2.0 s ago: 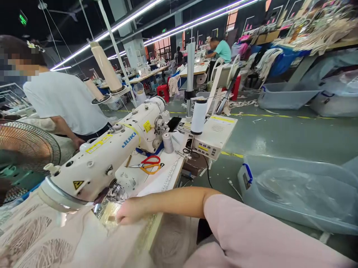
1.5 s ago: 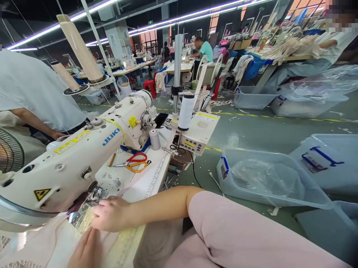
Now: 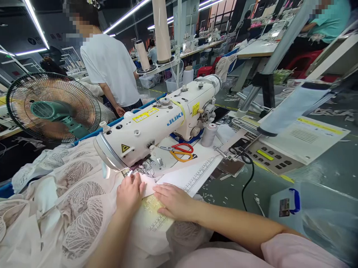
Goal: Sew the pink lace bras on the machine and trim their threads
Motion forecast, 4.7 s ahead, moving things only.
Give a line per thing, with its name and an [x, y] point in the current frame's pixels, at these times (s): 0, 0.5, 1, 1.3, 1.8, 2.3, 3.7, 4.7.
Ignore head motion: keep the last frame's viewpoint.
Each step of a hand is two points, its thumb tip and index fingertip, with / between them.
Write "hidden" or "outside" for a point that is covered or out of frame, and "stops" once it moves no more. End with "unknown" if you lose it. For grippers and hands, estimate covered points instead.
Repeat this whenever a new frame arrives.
pink lace bra: [103, 223] [104, 222] [102, 219] [100, 218] [97, 218] [93, 210] [94, 240] [92, 227]
left hand: [141, 182]/[138, 174] [139, 197]/[145, 186] [136, 195]/[144, 186] [132, 191]/[142, 183] [129, 190]/[141, 185] [127, 183]/[136, 178] [90, 200]/[93, 206] [138, 200]/[141, 189]
right hand: [157, 213]/[154, 196] [146, 211]/[144, 193] [155, 208]/[153, 196] [155, 208]/[153, 197] [156, 207]/[153, 198] [155, 208]/[154, 198] [158, 215]/[159, 219] [148, 228]/[140, 212]

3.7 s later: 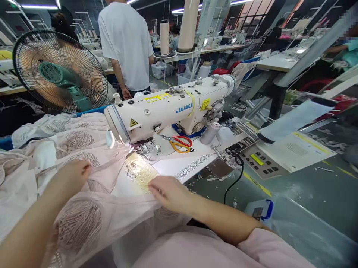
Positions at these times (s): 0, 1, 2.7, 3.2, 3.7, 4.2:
pink lace bra: [89, 197] [84, 188] [84, 179] [80, 177] stops
left hand: [88, 166]/[90, 171] [132, 176]/[136, 168] [140, 171]/[143, 165] [135, 169]/[141, 165] [124, 166]/[132, 162] [105, 204]/[103, 195]
right hand: [150, 189]/[149, 193] [137, 200]/[132, 186] [145, 195]/[141, 181] [145, 193]/[141, 181] [145, 190]/[141, 180] [153, 210]/[145, 204]

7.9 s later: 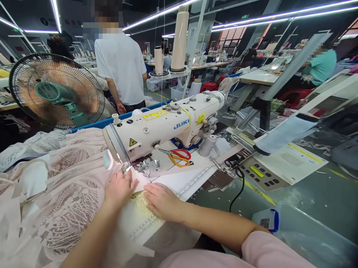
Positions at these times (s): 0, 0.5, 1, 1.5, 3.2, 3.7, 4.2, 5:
pink lace bra: [81, 216] [86, 214] [88, 208] [83, 209] [86, 207] [111, 218] [92, 214] [76, 212]
left hand: [134, 179]/[130, 172] [131, 195]/[139, 186] [128, 187]/[135, 182] [123, 188]/[135, 183] unknown
right hand: [147, 207]/[144, 197] [140, 209]/[137, 198] [146, 206]/[142, 197] [146, 206]/[143, 197] [139, 246]/[141, 247] [158, 199]/[161, 200] [142, 192]/[141, 191] [134, 205]/[131, 195]

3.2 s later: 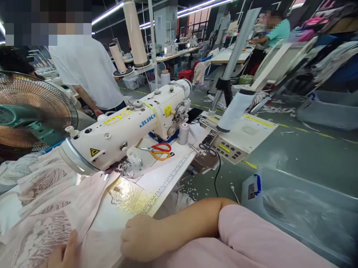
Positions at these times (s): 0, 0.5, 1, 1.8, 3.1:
pink lace bra: [64, 231] [90, 235] [74, 235] [55, 239] [58, 232]
right hand: [130, 250]/[132, 250] [140, 200]/[143, 200] [128, 197]/[127, 196] [121, 212]/[118, 202] [131, 208]/[125, 195]

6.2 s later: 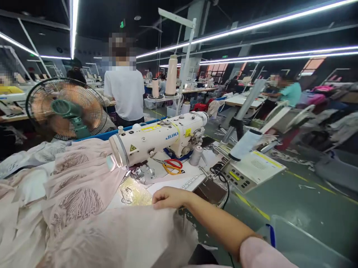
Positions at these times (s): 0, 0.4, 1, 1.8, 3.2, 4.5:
pink lace bra: [123, 238] [91, 221] [85, 222] [82, 223] [88, 202] [82, 208]
right hand: [152, 208]/[154, 208] [132, 190]/[128, 192] [149, 215]/[144, 210] [142, 216]/[137, 204] [145, 207]/[143, 197] [145, 208]/[143, 199]

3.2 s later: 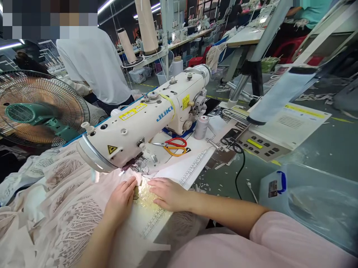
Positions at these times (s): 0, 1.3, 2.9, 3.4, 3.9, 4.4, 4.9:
pink lace bra: [87, 220] [84, 226] [106, 229] [91, 231] [88, 232] [96, 230] [95, 230]
left hand: [132, 190]/[139, 181] [125, 187]/[132, 180] unknown
right hand: [154, 202]/[149, 191] [154, 203]/[149, 194] [151, 190]/[153, 191] [135, 205]/[133, 199] [134, 205]/[129, 192] [149, 203]/[143, 193] [148, 203]/[142, 192]

